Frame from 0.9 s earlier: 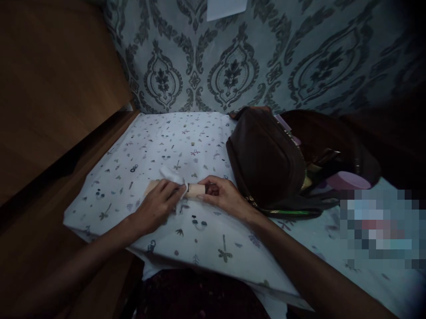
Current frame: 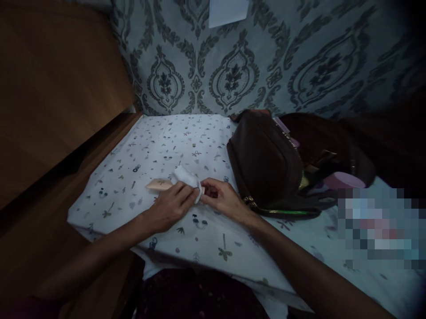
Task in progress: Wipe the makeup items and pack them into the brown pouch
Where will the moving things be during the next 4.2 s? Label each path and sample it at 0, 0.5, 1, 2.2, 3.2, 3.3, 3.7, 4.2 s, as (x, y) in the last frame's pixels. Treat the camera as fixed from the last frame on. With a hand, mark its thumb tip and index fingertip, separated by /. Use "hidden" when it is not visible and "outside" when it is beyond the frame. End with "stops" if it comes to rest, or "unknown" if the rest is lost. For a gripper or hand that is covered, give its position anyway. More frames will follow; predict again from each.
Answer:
beige cosmetic tube: (163, 185) (184, 186) (191, 183) (193, 185) (183, 180) (184, 180) (186, 181) (189, 181)
white wet wipe: (186, 179) (159, 169) (179, 176) (178, 175) (160, 172) (161, 173) (164, 178) (175, 174)
left hand: (189, 199)/(201, 190) (161, 184)/(173, 176) (176, 183)/(184, 175) (178, 187)/(189, 178) (161, 167)/(163, 162) (160, 166)/(163, 162) (162, 172)/(168, 164) (173, 172)/(179, 163)
right hand: (197, 196)/(199, 193) (197, 188)/(199, 196) (197, 192)/(196, 184) (200, 195)/(193, 181) (201, 190)/(197, 183) stops

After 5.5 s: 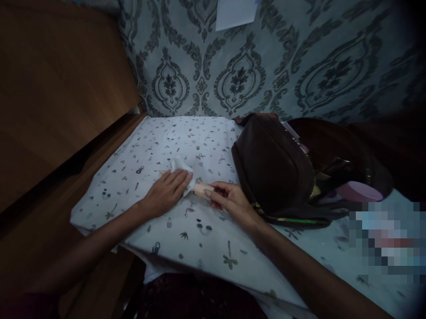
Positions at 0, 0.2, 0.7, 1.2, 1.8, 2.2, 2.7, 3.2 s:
beige cosmetic tube: (199, 190) (188, 183) (174, 170) (188, 173) (182, 175) (197, 155) (187, 173) (201, 151)
white wet wipe: (181, 170) (161, 165) (198, 175) (168, 166) (159, 145) (198, 180) (168, 150) (206, 169)
left hand: (181, 188)/(190, 175) (161, 175)/(172, 163) (196, 196)/(210, 182) (164, 159)/(169, 149) (162, 142)/(160, 146) (201, 175)/(195, 178) (170, 140)/(170, 148) (232, 173)/(215, 170)
right hand: (203, 191)/(204, 193) (205, 188)/(207, 196) (209, 185)/(207, 194) (207, 187)/(201, 186) (200, 198)/(193, 191) (211, 185)/(207, 177) (197, 197)/(195, 183) (210, 193)/(218, 165)

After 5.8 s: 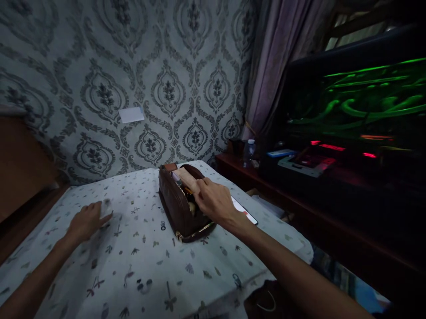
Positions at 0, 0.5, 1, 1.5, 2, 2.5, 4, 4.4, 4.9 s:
left hand: (113, 213)/(102, 214) (155, 172)/(152, 179) (173, 155)/(173, 155) (175, 171)/(188, 164) (179, 175)/(193, 166) (173, 168)/(178, 156) (169, 164)/(167, 165) (173, 160)/(171, 161) (181, 160)/(179, 161)
right hand: (197, 191)/(197, 188) (201, 182)/(202, 177) (202, 193)/(205, 181) (204, 197)/(210, 178) (216, 196)/(211, 181) (194, 200)/(200, 182) (194, 198)/(200, 181) (197, 197)/(200, 182) (200, 197)/(205, 181)

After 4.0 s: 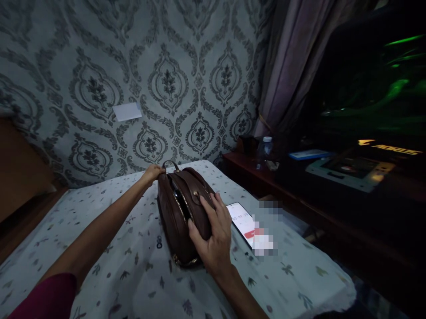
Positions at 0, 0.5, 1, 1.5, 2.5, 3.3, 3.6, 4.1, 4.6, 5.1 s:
left hand: (169, 168)/(167, 167) (172, 164)/(170, 164) (183, 163)/(181, 164) (182, 155)/(181, 156) unknown
right hand: (193, 218)/(200, 196) (196, 217)/(201, 198) (201, 217)/(208, 196) (197, 216)/(205, 192) (198, 216)/(202, 197) (197, 221)/(200, 202) (201, 214)/(201, 197) (202, 213)/(200, 197) (194, 223)/(203, 202) (195, 222)/(199, 203)

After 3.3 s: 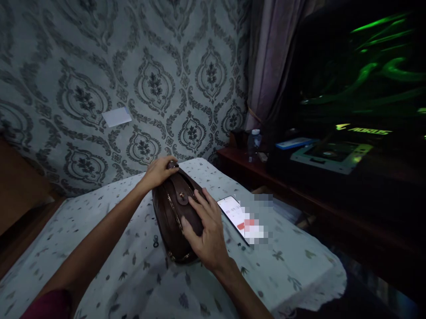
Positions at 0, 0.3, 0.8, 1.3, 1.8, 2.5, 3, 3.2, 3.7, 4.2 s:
left hand: (176, 168)/(176, 163) (176, 163)/(176, 166) (184, 170)/(182, 174) (167, 171)/(165, 172) (164, 179)/(160, 185) (186, 175)/(179, 181) (197, 183)/(189, 190) (194, 187)/(192, 190) (166, 190)/(167, 189) (165, 193)/(170, 193)
right hand: (186, 216)/(187, 198) (188, 210)/(188, 193) (190, 208)/(188, 194) (183, 219)/(190, 198) (184, 218)/(187, 199) (184, 226)/(192, 206) (184, 225)/(192, 205) (184, 227)/(192, 206) (187, 227)/(198, 202) (186, 229)/(199, 202)

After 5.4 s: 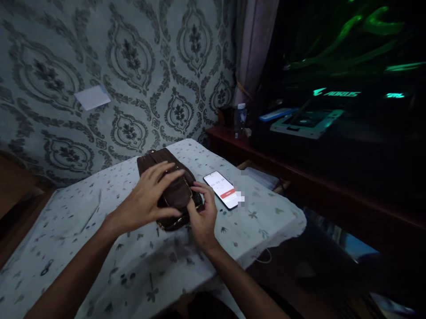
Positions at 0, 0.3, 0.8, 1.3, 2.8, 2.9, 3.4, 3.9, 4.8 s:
left hand: (181, 205)/(184, 173) (169, 172)/(176, 169) (169, 168)/(175, 168) (169, 173)/(176, 170) (169, 195)/(181, 184) (171, 195)/(181, 185) (170, 194)/(180, 186) (172, 189)/(178, 186) (170, 182)/(174, 180)
right hand: (191, 195)/(191, 189) (190, 193)/(188, 191) (184, 189)/(177, 187) (169, 184)/(174, 184) (181, 188)/(191, 168) (184, 188)/(190, 169) (192, 185)/(188, 171) (182, 191)/(187, 173) (169, 179)/(181, 161)

